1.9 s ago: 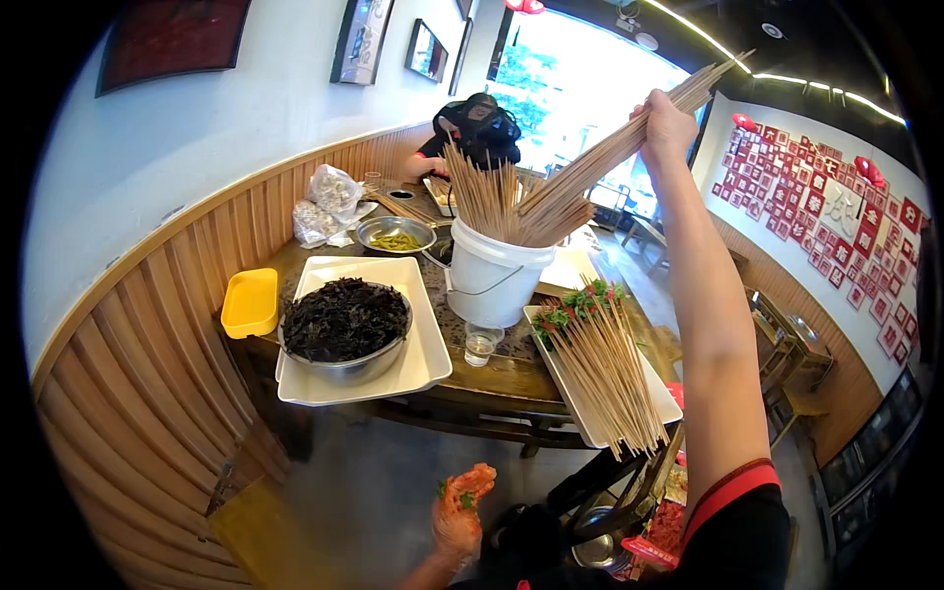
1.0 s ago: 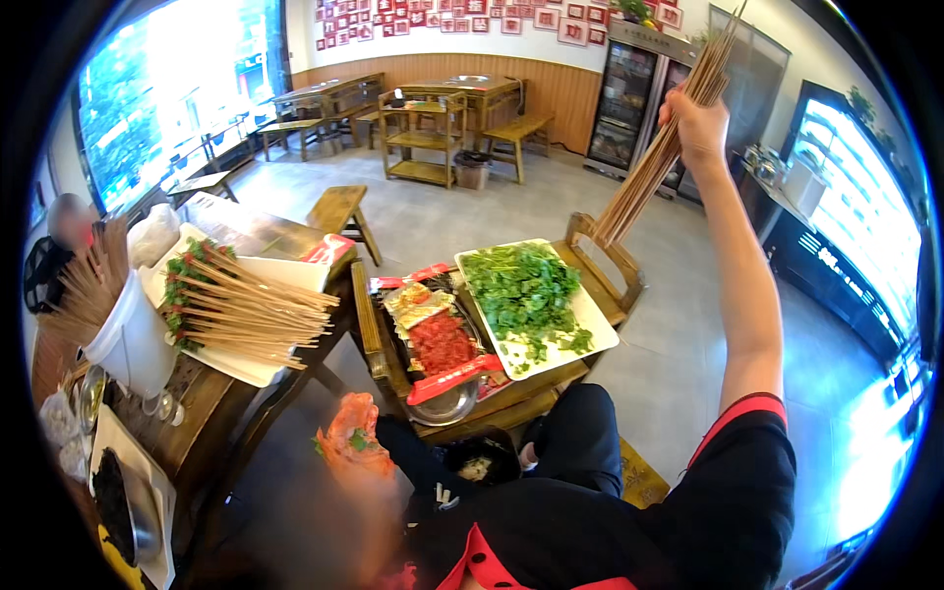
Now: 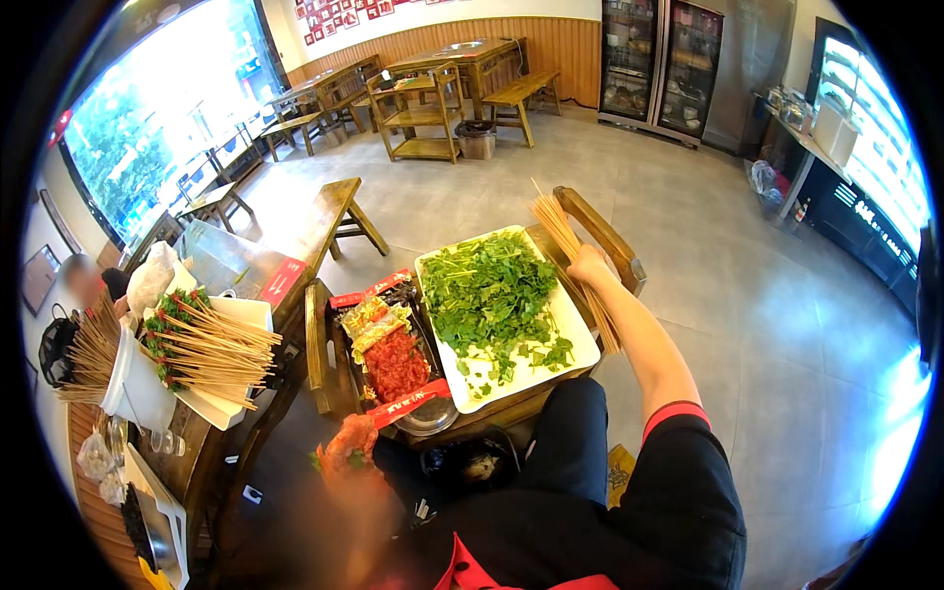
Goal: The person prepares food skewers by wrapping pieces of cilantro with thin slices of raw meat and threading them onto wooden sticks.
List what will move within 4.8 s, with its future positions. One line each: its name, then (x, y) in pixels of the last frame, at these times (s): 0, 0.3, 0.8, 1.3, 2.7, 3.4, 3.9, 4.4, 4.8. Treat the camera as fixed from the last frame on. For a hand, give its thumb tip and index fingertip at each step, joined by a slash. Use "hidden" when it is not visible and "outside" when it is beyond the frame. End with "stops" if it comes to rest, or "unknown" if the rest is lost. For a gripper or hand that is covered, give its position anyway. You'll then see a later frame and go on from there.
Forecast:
bundle of wooden skewers: (578, 265) (580, 281) (579, 280) (566, 283) stops
thin slice of raw meat: hidden hidden hidden hidden hidden (410, 360) (439, 360) (460, 371) (466, 374)
small bunch of cilantro sprigs: hidden hidden hidden hidden hidden hidden (518, 300) (460, 359) (457, 352)
left hand: (333, 458)/(357, 427) (336, 449)/(360, 420) (336, 452)/(359, 423) (331, 443)/(350, 415) (386, 350)/(387, 351) (400, 348)/(404, 337) (436, 350)/(439, 337) (471, 364)/(470, 343) (456, 361)/(460, 354)
right hand: (568, 267)/(581, 256) (565, 267)/(581, 253) (586, 259)/(588, 254) (573, 303)/(576, 300) (510, 320)/(506, 317) (513, 313)/(503, 310) (512, 305)/(517, 300) (481, 355)/(469, 347) (475, 353)/(467, 346)

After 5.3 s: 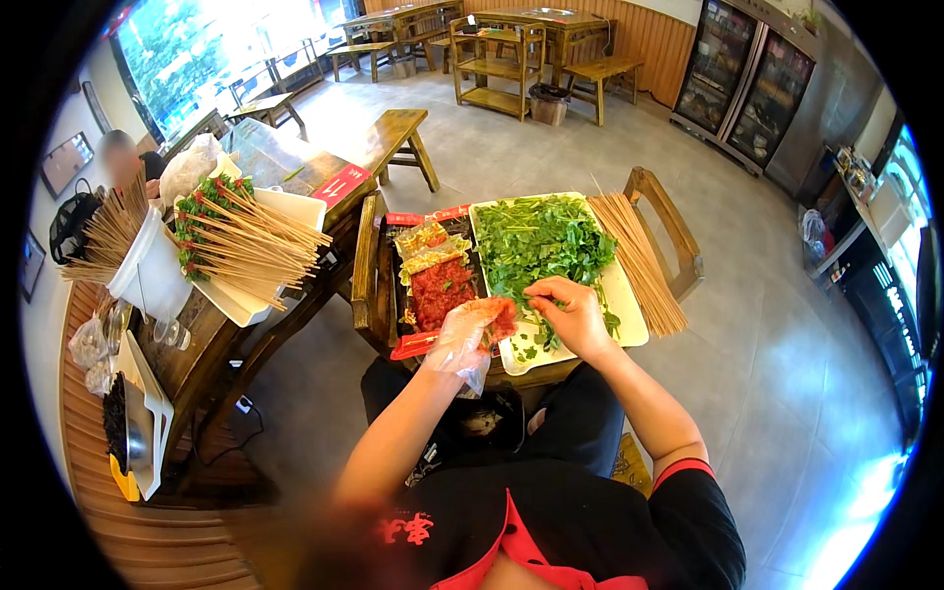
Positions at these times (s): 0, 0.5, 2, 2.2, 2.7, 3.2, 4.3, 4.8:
thin slice of raw meat: (500, 320) (511, 323) (493, 326) (496, 328) (516, 322) (524, 321) (511, 319) (521, 319)
small bunch of cilantro sprigs: (512, 307) (499, 309) (485, 315) (487, 317) (505, 312) (517, 307) stops
left hand: (494, 299)/(502, 299) (511, 312)/(516, 308) (493, 315)/(496, 307) (496, 316)/(499, 308) (519, 317)/(521, 307) (530, 311)/(531, 300) (517, 304)/(512, 290) (523, 308)/(517, 294)
right hand: (534, 302)/(531, 290) (536, 317)/(525, 301) (603, 313)/(601, 308) (588, 305)/(585, 297) (592, 288)/(586, 276) (546, 299)/(538, 290) (532, 309)/(531, 293) (534, 290)/(534, 285)

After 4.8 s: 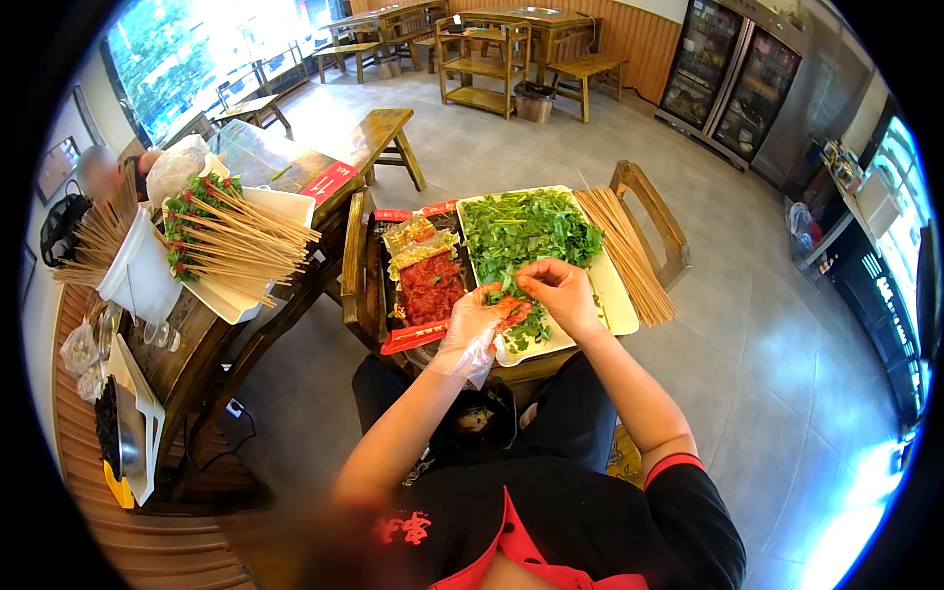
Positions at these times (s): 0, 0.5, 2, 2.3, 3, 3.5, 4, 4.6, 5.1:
thin slice of raw meat: (510, 311) (507, 310) (488, 309) (487, 310) (487, 314) (491, 319) (486, 325) (494, 323) (509, 319)
small bunch of cilantro sprigs: (501, 294) (497, 299) (475, 296) (472, 299) (473, 304) (476, 309) (473, 313) (481, 312) (498, 305)
left hand: (511, 300)/(505, 286) (514, 305)/(512, 288) (487, 293)/(490, 286) (486, 296)/(489, 289) (489, 305)/(495, 296) (492, 309)/(498, 300) (488, 313)/(494, 305) (496, 313)/(502, 305) (514, 311)/(516, 297)
right hand: (522, 281)/(522, 276) (522, 305)/(519, 298) (586, 281)/(588, 283) (583, 288)/(590, 286) (574, 267)/(585, 269) (581, 278)/(588, 278) (581, 273)/(590, 279) (580, 306)/(585, 296) (584, 292)/(583, 281)

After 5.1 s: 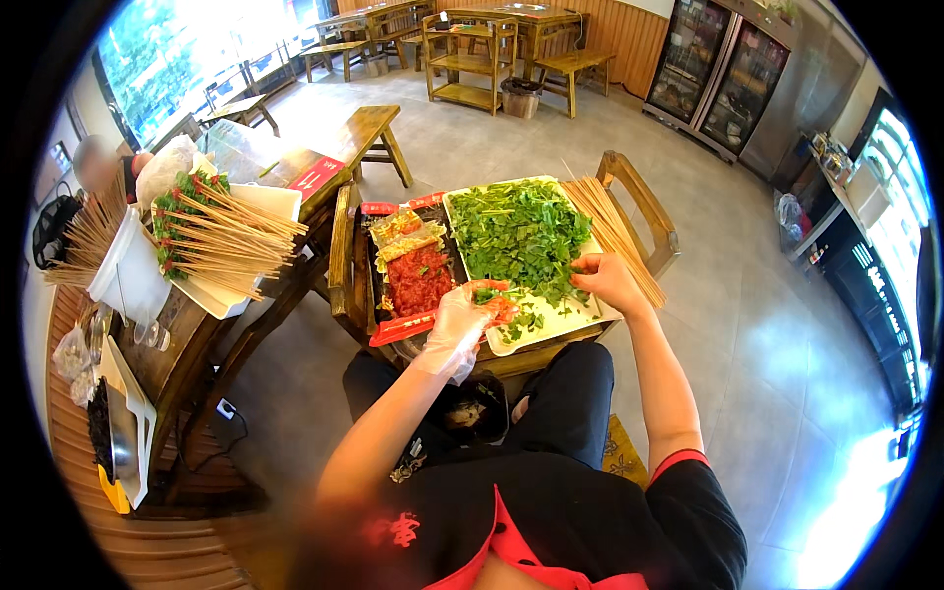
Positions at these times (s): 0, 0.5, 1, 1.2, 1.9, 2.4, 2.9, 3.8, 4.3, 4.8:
thin slice of raw meat: (499, 308) (506, 304) (511, 307) (506, 303) (503, 302) (496, 305) (491, 297) (477, 295) (484, 304) (479, 306)
small bunch of cilantro sprigs: (487, 295) (506, 292) (503, 294) (499, 292) (493, 289) (487, 294) (489, 281) (476, 281) (474, 294) (477, 291)
left hand: (503, 300)/(505, 287) (513, 303)/(516, 287) (517, 306)/(518, 287) (514, 298)/(516, 283) (505, 290)/(506, 280) (506, 298)/(504, 284) (486, 288)/(482, 275) (480, 286)/(484, 274) (496, 294)/(492, 275) (477, 295)/(481, 282)
right hand: (573, 281)/(572, 270) (532, 300)/(522, 285) (527, 297)/(522, 286) (524, 293)/(529, 286) (529, 282)/(526, 273) (514, 296)/(499, 286) (511, 285)/(504, 260) (514, 285)/(507, 273) (501, 291)/(498, 282) (516, 293)/(509, 285)

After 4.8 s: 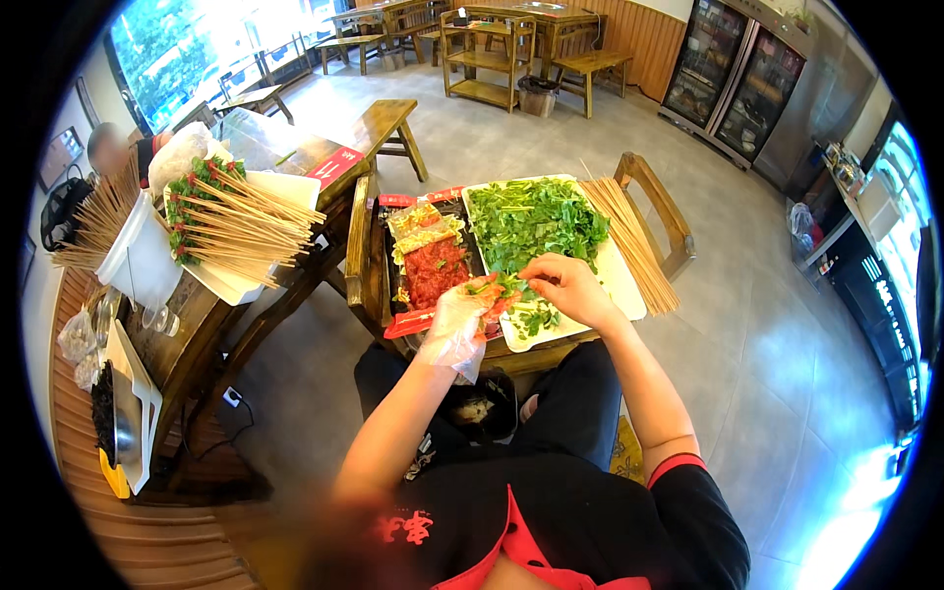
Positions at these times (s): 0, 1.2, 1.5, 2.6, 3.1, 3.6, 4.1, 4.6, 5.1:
thin slice of raw meat: (496, 301) (497, 303) (504, 301) (504, 307) (493, 311) (496, 300) (474, 293) (452, 273) (479, 304)
small bunch of cilantro sprigs: (494, 286) (487, 290) (495, 291) (498, 294) (493, 297) (494, 288) (473, 282) (448, 256) (481, 293)
wooden skewer: hidden hidden hidden hidden hidden hidden (626, 213) (572, 309) (611, 291)
left hand: (494, 290)/(499, 277) (504, 297)/(505, 280) (514, 296)/(513, 281) (512, 296)/(513, 281) (490, 302)/(496, 290) (498, 294)/(506, 280) (476, 288)/(482, 272) (451, 265)/(451, 246) (482, 297)/(489, 278)
right hand: (534, 289)/(526, 281) (544, 274)/(543, 268) (519, 290)/(515, 283) (528, 297)/(524, 285) (618, 233)/(618, 227) (629, 242)/(634, 237) (635, 226)/(637, 223) (579, 309)/(562, 302) (556, 292)/(545, 284)

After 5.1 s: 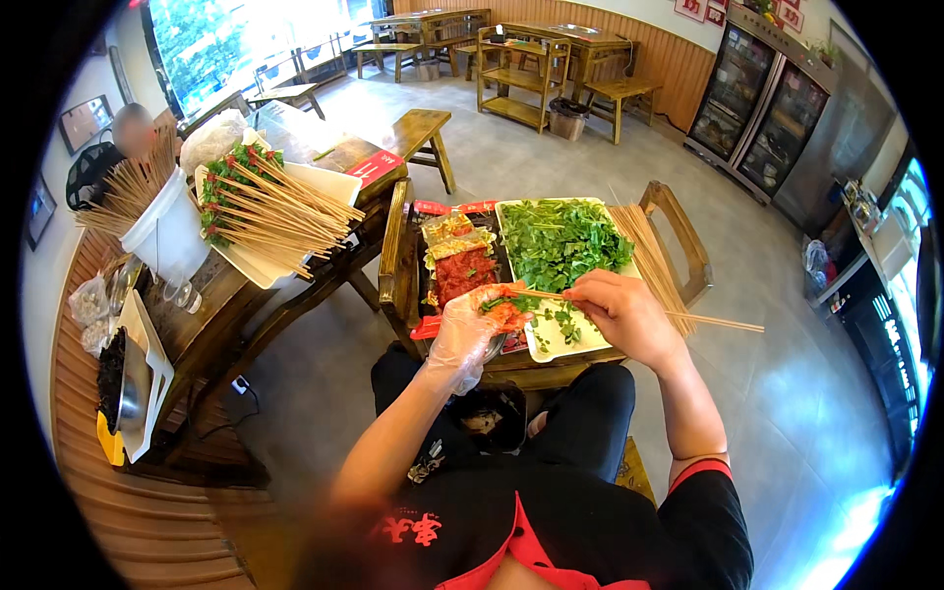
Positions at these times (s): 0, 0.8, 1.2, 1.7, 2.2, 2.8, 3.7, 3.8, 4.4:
thin slice of raw meat: (507, 313) (502, 313) (493, 307) (492, 302) (492, 301) (492, 300) (487, 301) (487, 301) (480, 301)
small bunch of cilantro sprigs: (510, 302) (501, 300) (496, 290) (494, 284) (495, 283) (495, 281) (487, 290) stops
wooden skewer: (634, 308) (633, 323) (626, 334) (610, 340) (605, 341) (597, 344) (589, 344) (589, 344) (592, 356)
left hand: (511, 306)/(519, 288) (504, 307)/(505, 288) (483, 295)/(491, 277) (482, 293)/(488, 272) (483, 289)/(491, 271) (479, 289)/(489, 268) (493, 304)/(487, 276) (492, 304)/(487, 277) (481, 308)/(478, 285)
right hand: (583, 306)/(574, 297) (573, 321)/(567, 315) (568, 322)/(564, 315) (555, 324)/(553, 317) (554, 324)/(550, 316) (554, 328)/(548, 315) (549, 324)/(543, 314) (550, 324)/(544, 314) (544, 329)/(537, 319)

